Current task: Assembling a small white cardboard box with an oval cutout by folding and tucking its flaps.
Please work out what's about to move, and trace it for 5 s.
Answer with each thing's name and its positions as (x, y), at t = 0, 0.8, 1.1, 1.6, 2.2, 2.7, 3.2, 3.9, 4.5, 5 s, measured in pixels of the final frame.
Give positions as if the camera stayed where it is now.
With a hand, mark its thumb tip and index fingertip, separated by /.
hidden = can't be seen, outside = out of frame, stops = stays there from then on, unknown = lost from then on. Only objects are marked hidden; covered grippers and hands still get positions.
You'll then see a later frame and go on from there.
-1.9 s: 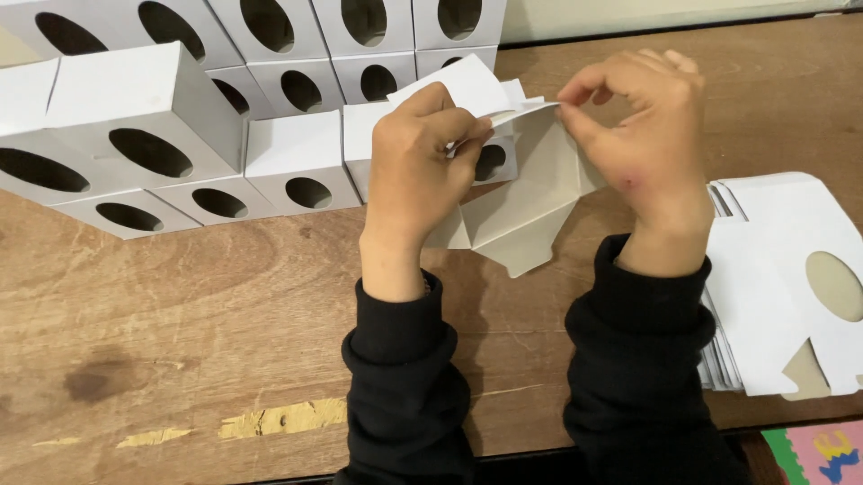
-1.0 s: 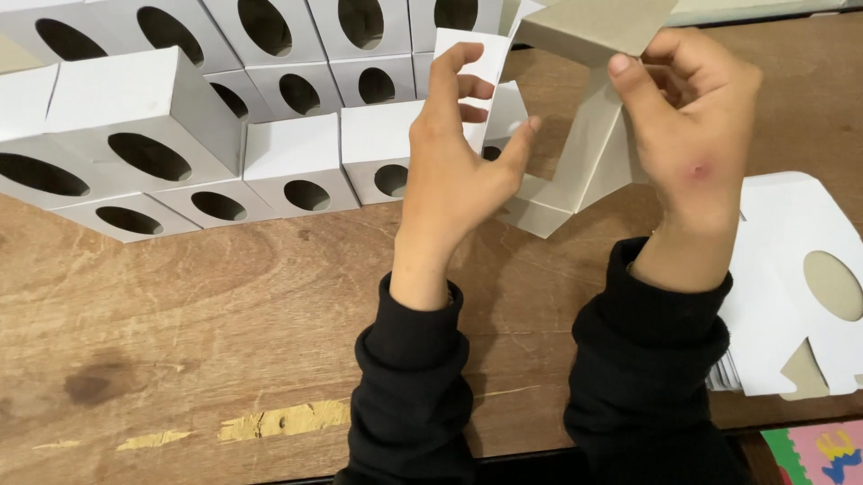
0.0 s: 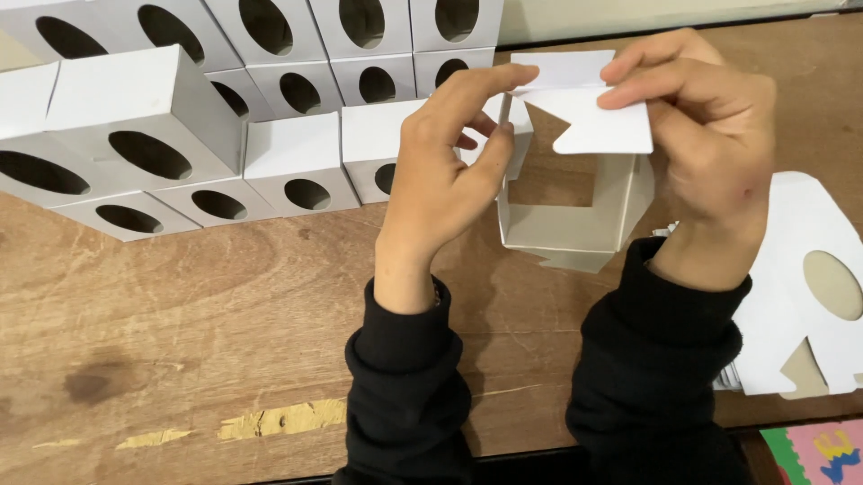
partly folded white cardboard box with oval cutout: (573, 168) (565, 183) (562, 197) (551, 196) (545, 190) (540, 201) (539, 193) (510, 105) (533, 152) (530, 154)
left hand: (498, 129)/(533, 78) (545, 131)/(542, 136) (515, 155)/(523, 160) (493, 155)/(498, 176) (475, 149)/(504, 140) (462, 173)/(481, 158) (464, 158)/(485, 148) (409, 123)/(427, 24) (467, 156)/(468, 75) (447, 167)/(492, 65)
right hand: (635, 95)/(610, 98) (560, 145)/(575, 128) (550, 132)/(573, 153) (535, 133)/(556, 161) (559, 118)/(546, 131) (543, 120)/(528, 130) (529, 126)/(529, 135) (599, 89)/(601, 58) (592, 103)/(593, 92) (591, 107)/(593, 65)

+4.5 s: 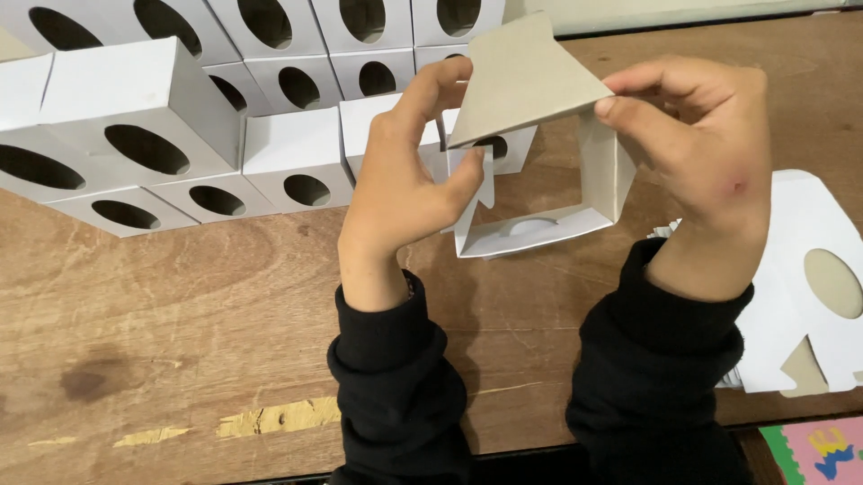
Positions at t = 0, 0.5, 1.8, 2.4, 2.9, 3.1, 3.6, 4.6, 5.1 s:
partly folded white cardboard box with oval cutout: (539, 148) (536, 150) (536, 188) (525, 193) (513, 208) (499, 208) (513, 170) (518, 189) (519, 145)
left hand: (473, 151)/(475, 69) (452, 163)/(500, 58) (516, 157)/(523, 119) (480, 148)/(500, 163) (466, 165)/(488, 175) (459, 157)/(479, 172) (482, 137)/(468, 163) (462, 153)/(485, 142) (461, 121)/(459, 110)
right hand: (599, 98)/(601, 87) (599, 102)/(601, 60) (547, 143)/(557, 129) (523, 139)/(526, 140) (514, 143)/(533, 161) (499, 143)/(514, 152) (532, 120)/(556, 139) (531, 118)/(528, 124) (523, 148)/outside

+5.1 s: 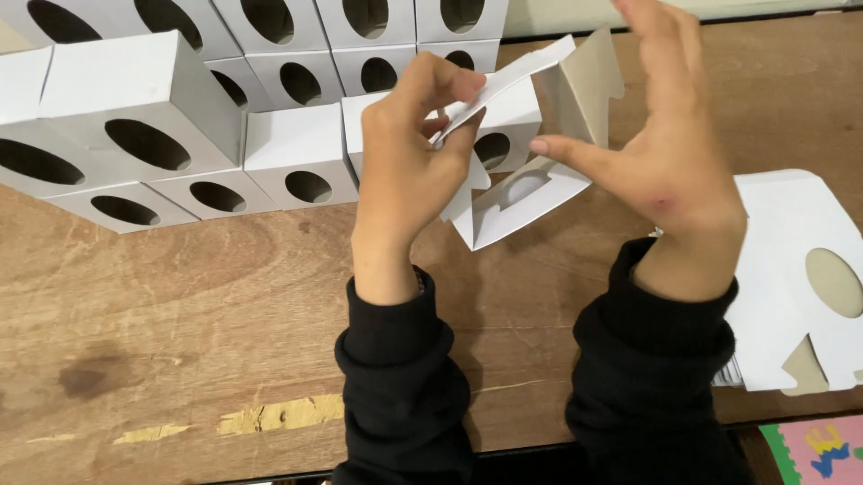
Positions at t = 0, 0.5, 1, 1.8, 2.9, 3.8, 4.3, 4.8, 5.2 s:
partly folded white cardboard box with oval cutout: (526, 141) (548, 189) (535, 175) (570, 177) (533, 189) (528, 187) (536, 184) (507, 76) (528, 69)
left hand: (468, 117)/(466, 105) (544, 150)/(529, 82) (487, 124)/(496, 47) (503, 129)/(528, 120) (477, 134)/(504, 133) (467, 138)/(481, 133) (470, 136)/(482, 130) (420, 114)/(415, 106) (461, 92)/(431, 80)
right hand: (529, 145)/outside (565, 139)/(569, 52) (547, 143)/(592, 28) (581, 102)/(574, 106) (552, 111)/(534, 107) (518, 116)/(534, 120) (531, 102)/(541, 103) (590, 66)/(634, 24) (598, 68)/(649, 119)

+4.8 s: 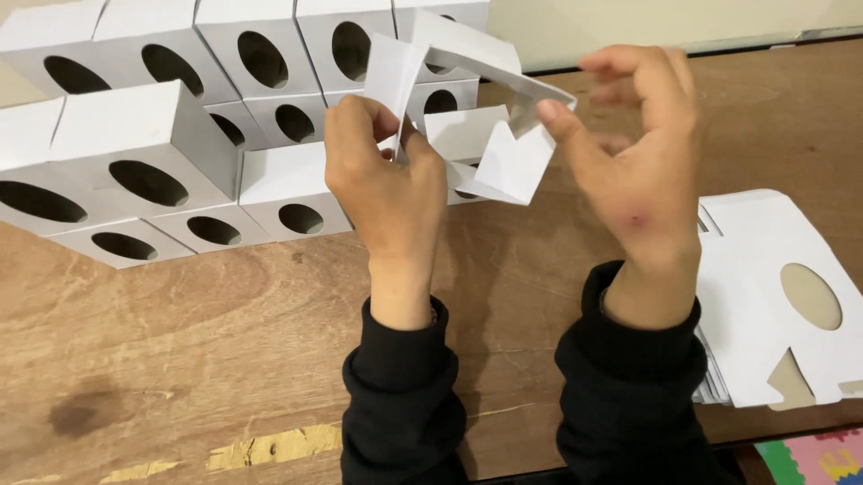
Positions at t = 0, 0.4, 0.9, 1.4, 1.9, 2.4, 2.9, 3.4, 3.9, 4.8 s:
partly folded white cardboard box with oval cutout: (475, 115) (496, 108) (495, 118) (513, 155) (508, 165) (502, 124) (484, 96) (468, 111) (477, 118) (482, 119)
left hand: (398, 149)/(391, 142) (435, 129)/(406, 119) (429, 153)/(429, 139) (477, 150)/(442, 68) (486, 140)/(475, 100) (463, 104)/(454, 75) (444, 97)/(421, 52) (427, 100)/(411, 64) (441, 89)/(413, 54) (452, 143)/(435, 53)
right hand: (547, 104)/(582, 68) (562, 105)/(609, 149) (557, 134)/(564, 138) (575, 141)/(563, 118) (540, 133)/(543, 108) (519, 128)/(587, 58) (475, 163)/(527, 95) (471, 174)/(514, 103) (513, 145)/(511, 65) (510, 169)/(516, 52)

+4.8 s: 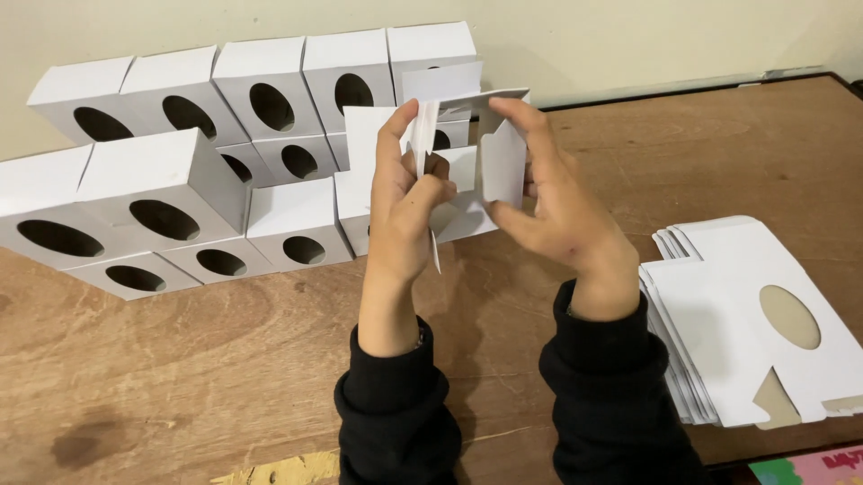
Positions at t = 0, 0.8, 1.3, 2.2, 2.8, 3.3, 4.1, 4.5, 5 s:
partly folded white cardboard box with oval cutout: (465, 162) (449, 170) (499, 157) (484, 185) (486, 188) (486, 210) (483, 228) (480, 228) (478, 220)
left hand: (439, 182)/(422, 107) (438, 157)/(450, 154) (458, 150)/(439, 167) (434, 180)/(442, 195) (442, 184)/(433, 200) (444, 200)/(421, 214) (456, 172)/(449, 198) (462, 169)/(456, 209) (432, 168)/(446, 198)
right hand: (492, 203)/(492, 105) (526, 121)/(539, 128) (564, 119)/(560, 153) (534, 161)/(542, 175) (515, 177)/(545, 111) (542, 123)/(540, 123) (493, 175)/(494, 181) (497, 168)/(507, 193) (501, 173)/(501, 146)

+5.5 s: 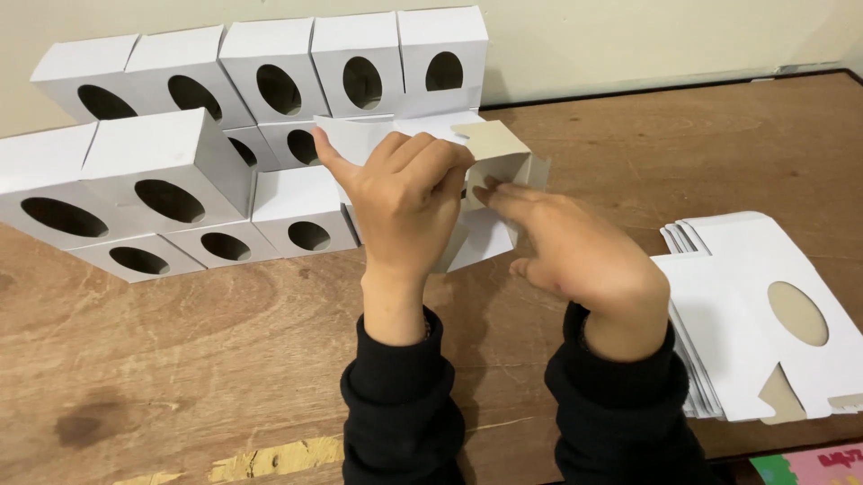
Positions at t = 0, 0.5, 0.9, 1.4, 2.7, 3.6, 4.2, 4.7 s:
partly folded white cardboard box with oval cutout: (472, 189) (424, 169) (485, 111) (563, 96) (509, 152) (487, 151) (484, 150) (489, 140)
left hand: (441, 147)/(460, 176) (362, 154)/(386, 153) (406, 148)/(429, 139) (486, 182)/(495, 87) (439, 147)/(462, 111) (418, 161)/(437, 112) (401, 158)/(419, 107) (412, 151)/(401, 102)
right hand: (522, 269)/(480, 188) (520, 244)/(492, 212) (539, 138)/(565, 219) (635, 87)/(618, 126) (576, 103)/(582, 104) (551, 141)/(556, 127) (550, 149)/(566, 133) (547, 133)/(568, 138)

